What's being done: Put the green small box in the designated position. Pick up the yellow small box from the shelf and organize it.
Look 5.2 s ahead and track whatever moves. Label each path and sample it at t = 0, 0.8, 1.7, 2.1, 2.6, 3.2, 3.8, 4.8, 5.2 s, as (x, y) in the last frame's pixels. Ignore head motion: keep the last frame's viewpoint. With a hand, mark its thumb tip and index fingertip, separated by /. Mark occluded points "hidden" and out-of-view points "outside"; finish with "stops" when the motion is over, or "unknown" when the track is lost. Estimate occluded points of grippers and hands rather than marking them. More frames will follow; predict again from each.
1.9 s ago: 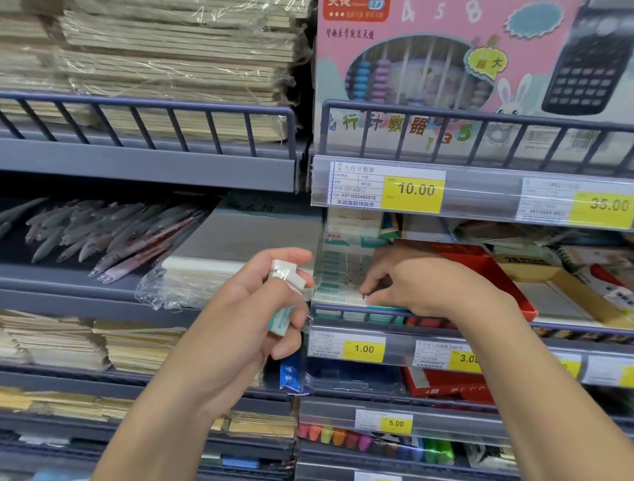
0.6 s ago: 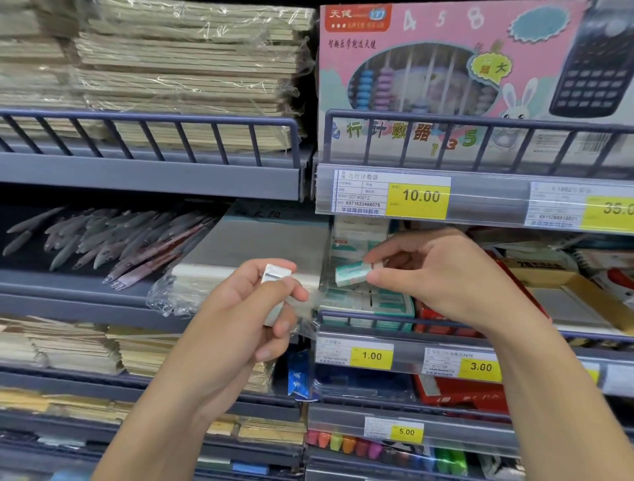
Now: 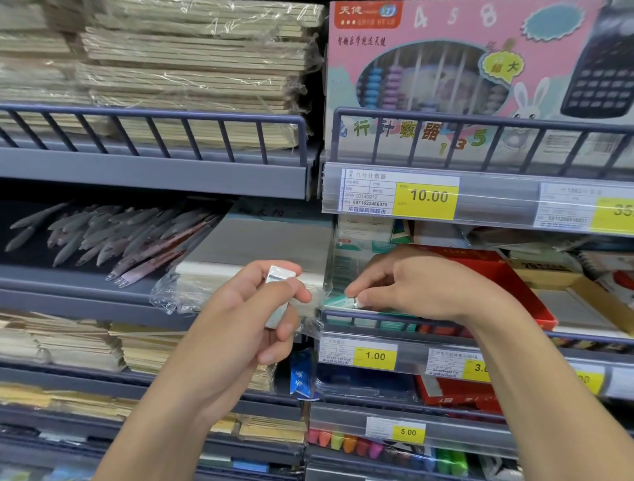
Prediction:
small green and white eraser box: (278, 295) (311, 291) (396, 285) (390, 301) (388, 309) (390, 310) hidden hidden hidden
left hand: (298, 289)/(310, 277) (336, 281)/(339, 272) (353, 311)/(349, 289) (341, 317)/(350, 309) (340, 320)/(350, 311) (344, 321)/(352, 310) (299, 433)/(308, 427) outside outside
right hand: (355, 296)/(346, 295) (355, 265)/(347, 263) (398, 276)/(386, 272) (385, 302)/(373, 289) (385, 304)/(376, 301) (400, 299)/(371, 306) (413, 470)/(402, 452) outside outside

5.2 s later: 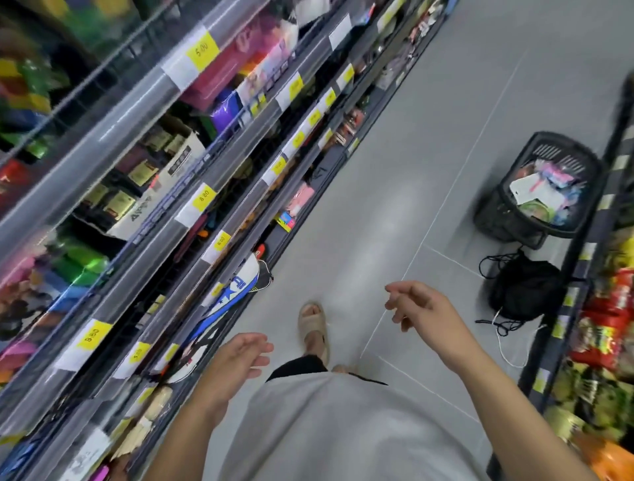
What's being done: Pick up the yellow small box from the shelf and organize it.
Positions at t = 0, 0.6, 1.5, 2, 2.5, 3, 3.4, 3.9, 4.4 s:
left hand: (262, 340)/(267, 340) (328, 163)/(333, 164) outside outside outside outside outside outside outside
right hand: (397, 297)/(387, 292) (458, 219)/(447, 213) outside outside outside outside outside outside outside

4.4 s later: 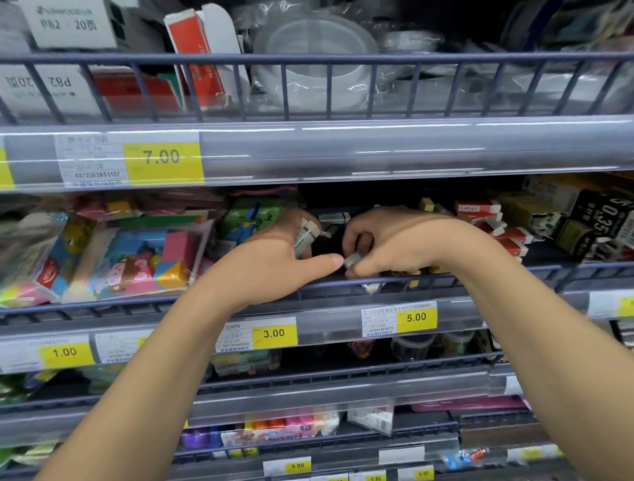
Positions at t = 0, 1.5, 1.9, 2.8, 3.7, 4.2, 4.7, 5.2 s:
bunch of small green and white eraser boxes: (306, 237) (276, 231) (276, 231) (288, 238) (270, 232) stops
small green and white eraser box: hidden hidden hidden hidden (376, 212) (376, 220) (362, 228) (355, 218)
left hand: (341, 253)/(321, 228) (300, 237)/(288, 225) (300, 238)/(289, 225) (327, 271)/(292, 220) (292, 254)/(286, 225) (297, 255)/(288, 225) (298, 256)/(289, 223) (296, 254)/(282, 223)
right hand: (343, 272)/(342, 258) (318, 249)/(317, 221) (327, 251)/(318, 230) (296, 244)/(290, 240) (352, 223)/(344, 198) (376, 232)/(356, 219) (365, 242)/(348, 224) (354, 220)/(352, 215)

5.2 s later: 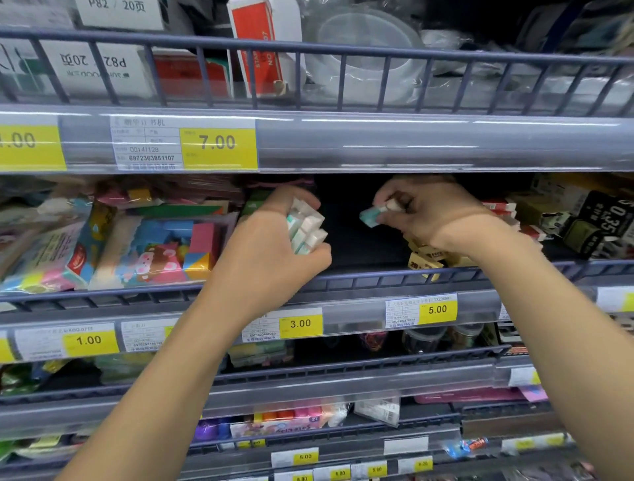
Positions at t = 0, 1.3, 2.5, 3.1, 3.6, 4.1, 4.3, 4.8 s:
bunch of small green and white eraser boxes: (305, 227) outside hidden hidden outside outside outside outside
small green and white eraser box: (379, 212) outside outside outside outside outside outside outside
left hand: (327, 245)/(316, 214) outside unknown
right hand: (377, 215)/(376, 209) outside outside outside outside outside outside outside

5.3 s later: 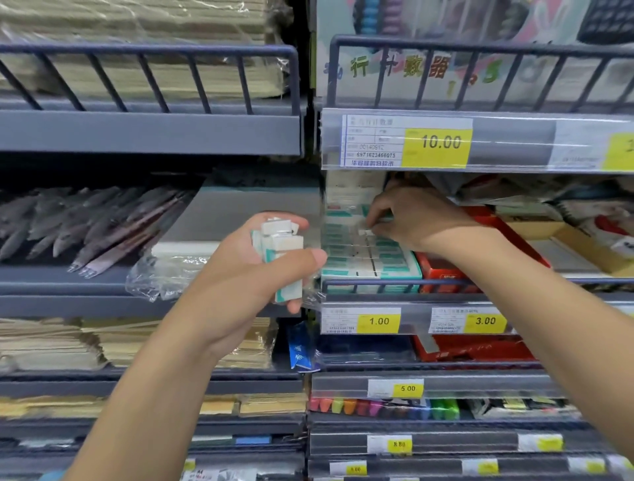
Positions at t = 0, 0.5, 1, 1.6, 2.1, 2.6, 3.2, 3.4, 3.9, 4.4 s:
bunch of small green and white eraser boxes: (279, 252) (283, 247) (285, 249) (280, 236) (272, 235) (273, 232) (272, 233) (272, 233) (272, 236) (277, 233)
small green and white eraser box: (288, 270) (293, 264) (293, 266) (330, 242) (348, 217) (338, 228) stops
left hand: (322, 260)/(313, 228) (328, 260)/(311, 228) (329, 259)/(313, 227) (344, 247)/(311, 222) (326, 231)/(302, 227) (312, 228)/(303, 226) (312, 228)/(301, 229) (311, 230)/(300, 229) (308, 232)/(303, 230) (315, 232)/(311, 227)
right hand: (373, 225)/(366, 226) (358, 225)/(358, 212) (353, 221)/(340, 217) (341, 220)/(328, 205) (366, 221)/(362, 204) (343, 229)/(344, 218) (345, 226)/(348, 226) (353, 230)/(347, 226) (351, 229)/(352, 228) (332, 227)/(354, 226)

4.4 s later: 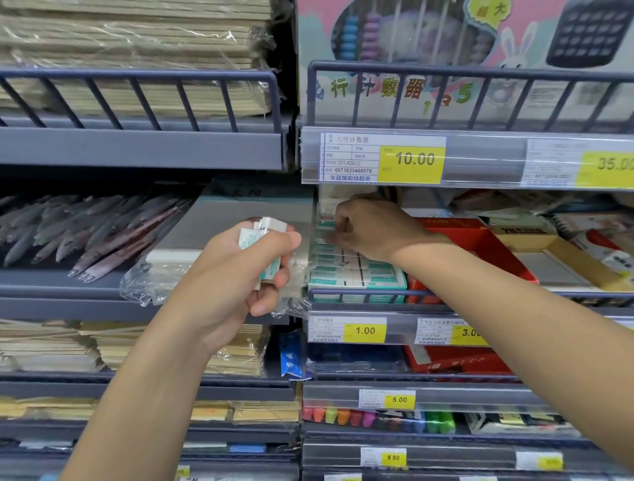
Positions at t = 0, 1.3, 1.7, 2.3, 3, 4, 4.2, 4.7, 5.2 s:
bunch of small green and white eraser boxes: (263, 243) (248, 240) (258, 250) (270, 254) (266, 252) (270, 250) (273, 253) (273, 250) (246, 257)
small green and white eraser box: hidden (333, 225) (330, 246) hidden hidden hidden hidden hidden hidden
small green and white eraser box: hidden hidden hidden (285, 255) (313, 243) (367, 243) (372, 249) hidden hidden
small green and white eraser box: hidden hidden hidden hidden hidden (281, 255) (286, 256) (292, 250) (325, 231)
left hand: (299, 242)/(296, 238) (296, 231)/(275, 248) (277, 244)/(279, 248) (287, 238)/(297, 253) (282, 238)/(283, 246) (291, 237)/(288, 243) (296, 239)/(298, 247) (297, 242)/(297, 243) (273, 243)/(277, 248)
right hand: (324, 237)/(345, 236) (347, 222)/(349, 220) (336, 242)/(340, 241) (317, 240)/(302, 220) (325, 255)/(318, 231) (363, 243)/(364, 236) (367, 250)/(362, 245) (319, 269)/(299, 230) (344, 233)/(342, 219)

